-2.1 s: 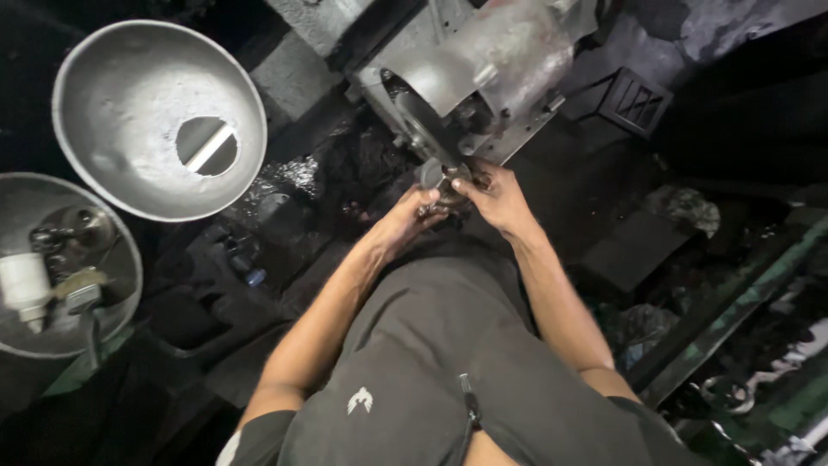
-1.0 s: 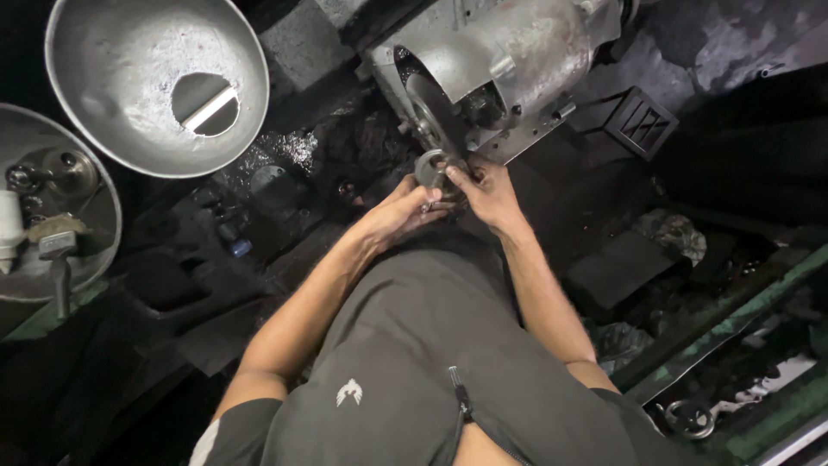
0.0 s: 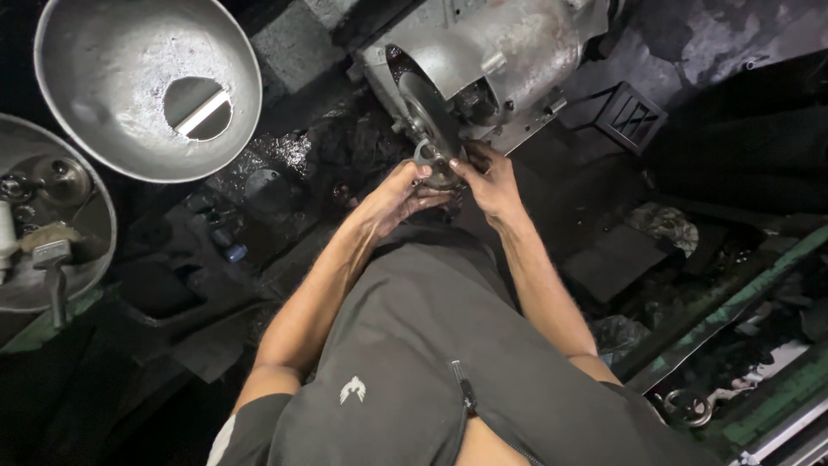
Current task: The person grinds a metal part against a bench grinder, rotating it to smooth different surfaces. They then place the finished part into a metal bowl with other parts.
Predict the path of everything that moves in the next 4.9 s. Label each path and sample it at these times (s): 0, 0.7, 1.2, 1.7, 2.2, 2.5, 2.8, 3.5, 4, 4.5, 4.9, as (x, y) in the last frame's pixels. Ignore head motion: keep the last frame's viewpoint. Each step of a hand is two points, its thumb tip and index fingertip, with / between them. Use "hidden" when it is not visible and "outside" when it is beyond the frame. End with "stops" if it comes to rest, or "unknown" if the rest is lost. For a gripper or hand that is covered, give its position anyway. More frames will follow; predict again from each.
metal disc with shaft: (437, 170) (442, 170) (437, 162) (441, 173) (434, 172) (446, 180) (442, 169) (450, 167) (451, 173) (429, 178) (473, 165)
left hand: (427, 171)/(438, 164) (430, 152)/(453, 160) (423, 143)/(447, 153) (428, 159)/(447, 158) (423, 172)/(438, 173) (433, 172)/(450, 171) (420, 135)/(456, 155) (437, 146)/(459, 160) (435, 160)/(449, 164) (415, 173)/(425, 168) (454, 172)/(470, 168)
right hand: (454, 165)/(458, 145) (463, 168)/(465, 146) (458, 163)/(458, 137) (458, 173)/(462, 152) (450, 176)/(451, 156) (461, 182)/(463, 158) (461, 172)/(463, 140) (471, 171)/(472, 137) (467, 178)/(467, 148) (439, 181)/(441, 165) (480, 181)/(480, 150)

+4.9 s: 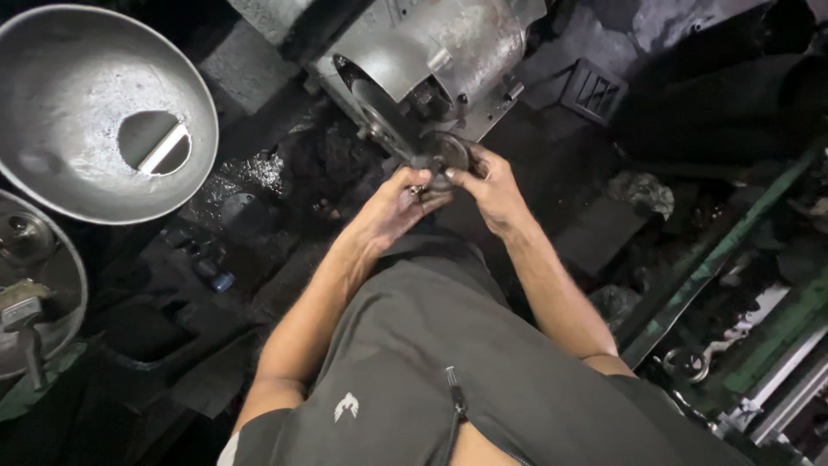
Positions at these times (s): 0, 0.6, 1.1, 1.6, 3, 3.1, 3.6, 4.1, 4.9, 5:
metal disc with shaft: (440, 162) (411, 170) (398, 159) (407, 167) (430, 172) (444, 168) (409, 167) (421, 172) (406, 171) (412, 173)
left hand: (421, 171)/(438, 164) (389, 166)/(418, 168) (377, 136)/(404, 146) (390, 159)/(410, 158) (426, 187)/(423, 161) (434, 176)/(440, 152) (395, 166)/(416, 158) (404, 167)/(429, 165) (392, 178)/(410, 165) (394, 172)/(415, 167)
right hand: (449, 176)/(445, 145) (422, 183)/(419, 161) (420, 160)/(414, 132) (419, 178)/(417, 153) (452, 175)/(446, 145) (460, 166)/(457, 134) (420, 169)/(418, 139) (436, 180)/(433, 145) (418, 184)/(411, 161) (423, 185)/(417, 162)

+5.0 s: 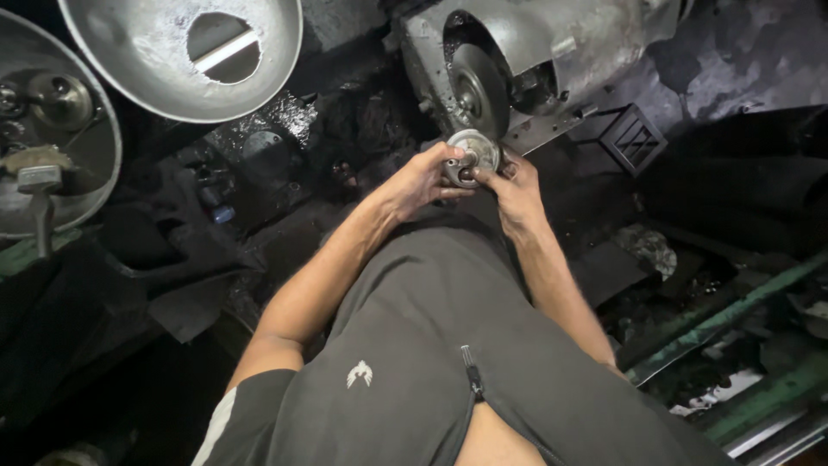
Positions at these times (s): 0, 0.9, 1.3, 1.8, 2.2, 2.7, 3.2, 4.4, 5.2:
metal disc with shaft: (471, 158) (482, 149) (461, 143) (480, 149) (464, 152) (493, 150) (468, 146) (498, 156) (478, 168)
left hand: (458, 151)/(474, 153) (467, 127)/(484, 139) (447, 123)/(462, 146) (462, 134)/(477, 150) (453, 149)/(460, 141) (469, 146)/(494, 143) (451, 136)/(480, 148) (469, 137)/(505, 170) (438, 131)/(474, 181)
right hand: (477, 174)/(477, 149) (487, 165)/(501, 128) (469, 161)/(483, 136) (485, 172)/(498, 136) (475, 167)/(482, 135) (492, 171)/(499, 132) (478, 157)/(481, 140) (496, 182)/(507, 157) (472, 177)/(476, 162)

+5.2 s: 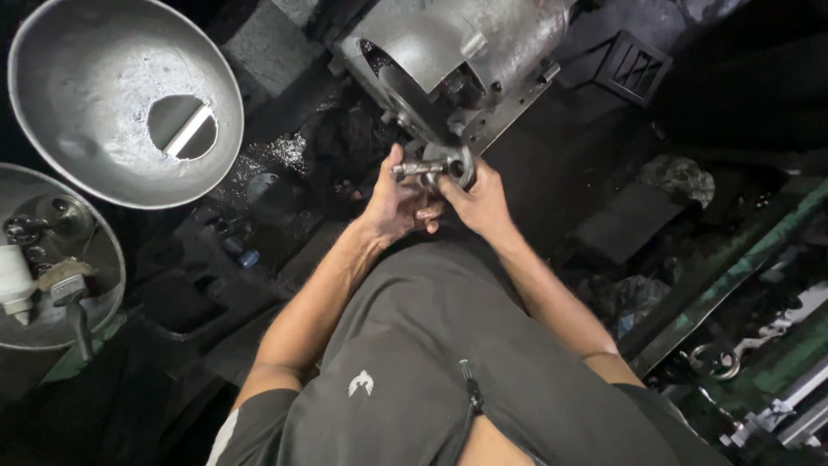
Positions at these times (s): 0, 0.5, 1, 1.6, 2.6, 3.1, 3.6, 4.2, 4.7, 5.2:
metal disc with shaft: (445, 167) (428, 149) (441, 153) (464, 158) (428, 153) (442, 154) (458, 155) (502, 163) (438, 162) (437, 152)
left hand: (394, 145)/(445, 181) (372, 145)/(435, 148) (383, 146)/(448, 158) (412, 154)/(473, 158) (364, 154)/(435, 145) (382, 152)/(454, 149) (400, 155)/(468, 157) (438, 174)/(504, 143) (382, 184)/(435, 151) (374, 162)/(437, 143)
right hand: (443, 177)/(443, 161) (430, 158)/(434, 154) (441, 166)/(453, 158) (469, 173)/(486, 151) (426, 173)/(438, 135) (443, 178)/(455, 145) (454, 177)/(471, 139) (502, 195)/(512, 137) (440, 173)/(435, 159) (437, 161)/(444, 134)

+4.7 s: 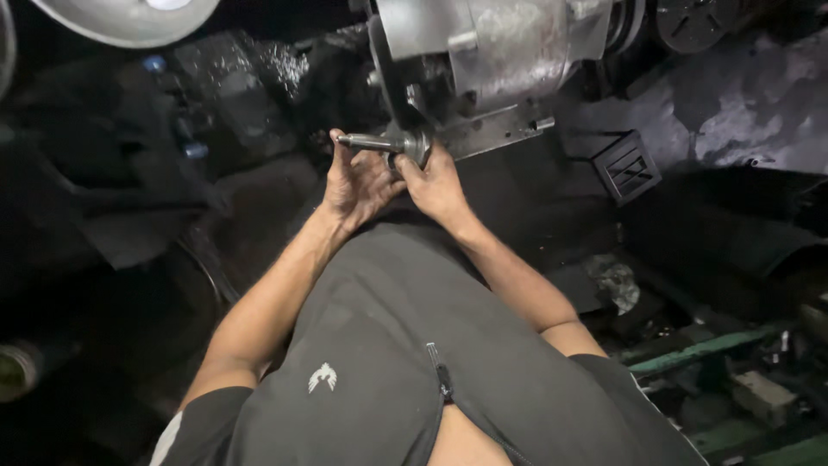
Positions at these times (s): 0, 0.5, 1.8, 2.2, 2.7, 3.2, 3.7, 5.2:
metal disc with shaft: (402, 146) (406, 136) (447, 192) (410, 137) (417, 140) (432, 151) (450, 182) (429, 143)
left hand: (331, 134)/(406, 135) (338, 110)/(413, 129) (380, 162)/(451, 169) (344, 110)/(412, 129) (361, 108)/(424, 128) (375, 120)/(436, 150) (383, 152)/(452, 166) (375, 112)/(436, 145)
right hand: (401, 158)/(404, 143) (401, 145)/(421, 122) (429, 203)/(464, 162) (405, 147)/(411, 133) (411, 155)/(431, 133) (421, 166)/(447, 144) (436, 204)/(483, 180) (423, 156)/(465, 130)

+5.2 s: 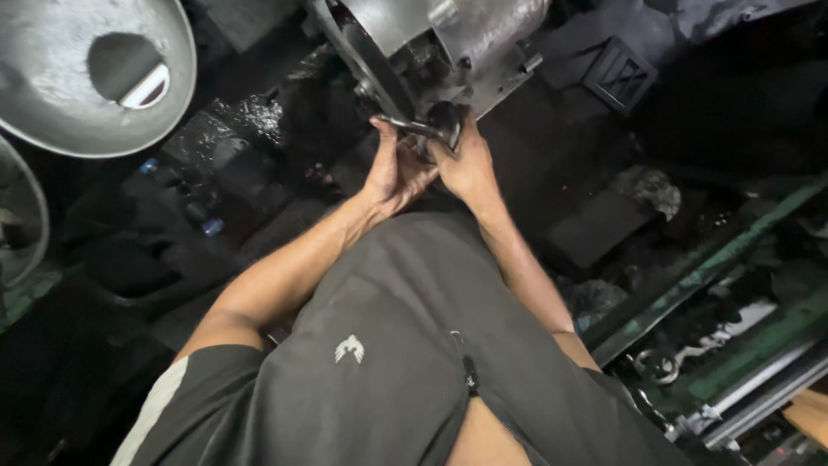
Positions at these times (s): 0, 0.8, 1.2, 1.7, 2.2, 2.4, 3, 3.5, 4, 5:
metal disc with shaft: (433, 127) (429, 117) (424, 123) (437, 124) (452, 166) (433, 142) (428, 122) (423, 122) (431, 120) (406, 130)
left hand: (375, 118)/(439, 126) (369, 108)/(437, 109) (359, 116)/(433, 112) (376, 117)/(439, 125) (385, 163)/(457, 141) (361, 142)/(428, 134) (364, 123)/(425, 120) (357, 117)/(424, 118) (370, 112)/(438, 122) (340, 135)/(409, 128)
right hand: (432, 141)/(461, 101) (430, 132)/(464, 88) (426, 135)/(450, 90) (437, 139)/(466, 102) (443, 188)/(470, 147) (427, 158)/(444, 118) (425, 141)/(448, 106) (421, 138)/(444, 103) (429, 139)/(454, 107) (405, 145)/(415, 122)

